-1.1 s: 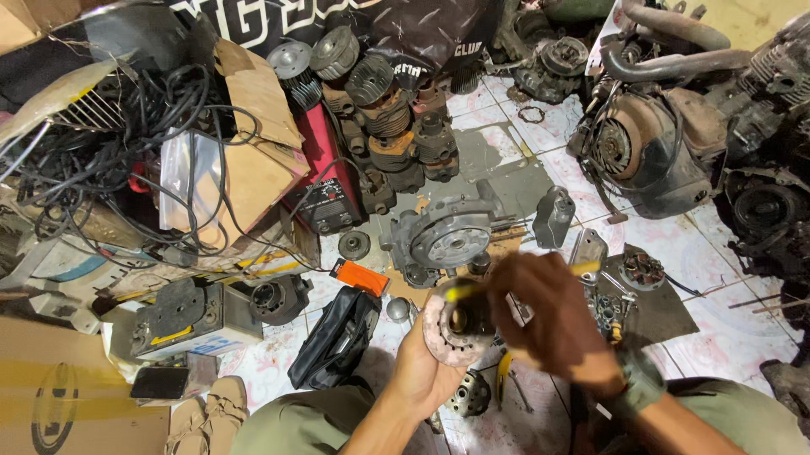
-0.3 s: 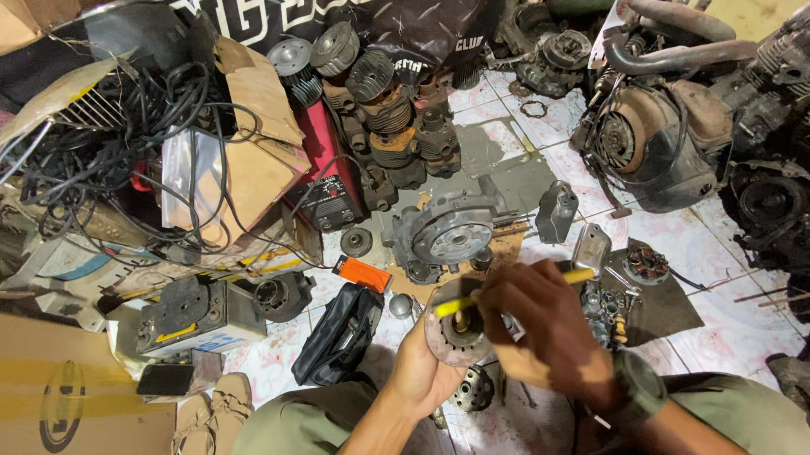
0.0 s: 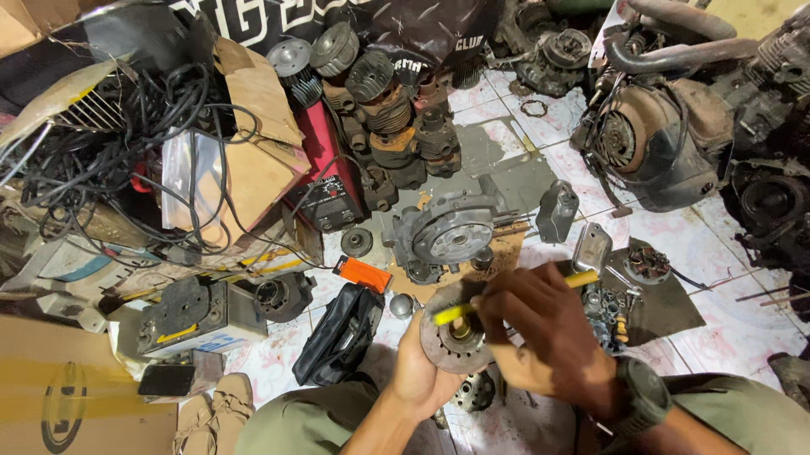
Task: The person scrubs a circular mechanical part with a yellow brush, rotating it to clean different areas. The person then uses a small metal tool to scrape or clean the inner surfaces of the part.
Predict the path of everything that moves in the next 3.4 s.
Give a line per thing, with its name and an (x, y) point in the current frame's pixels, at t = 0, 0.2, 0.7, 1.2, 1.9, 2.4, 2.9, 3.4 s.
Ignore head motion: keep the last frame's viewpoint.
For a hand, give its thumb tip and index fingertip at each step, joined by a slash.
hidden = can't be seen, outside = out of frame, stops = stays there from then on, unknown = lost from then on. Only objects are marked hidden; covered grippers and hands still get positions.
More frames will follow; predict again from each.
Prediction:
yellow brush: (515, 297) (537, 276) (521, 294) (541, 275) (541, 278) (514, 303) (531, 283) (507, 312)
left hand: (435, 303)/(469, 292) (436, 305)/(478, 299) (444, 302)/(488, 289) (446, 304)/(489, 290) stops
right hand: (492, 312)/(489, 316) (495, 301)/(494, 295) (490, 308)/(488, 311) (498, 296)/(497, 293) (496, 303)/(496, 300) (486, 315)/(483, 323) (487, 307)/(487, 311) (484, 322)/(478, 334)

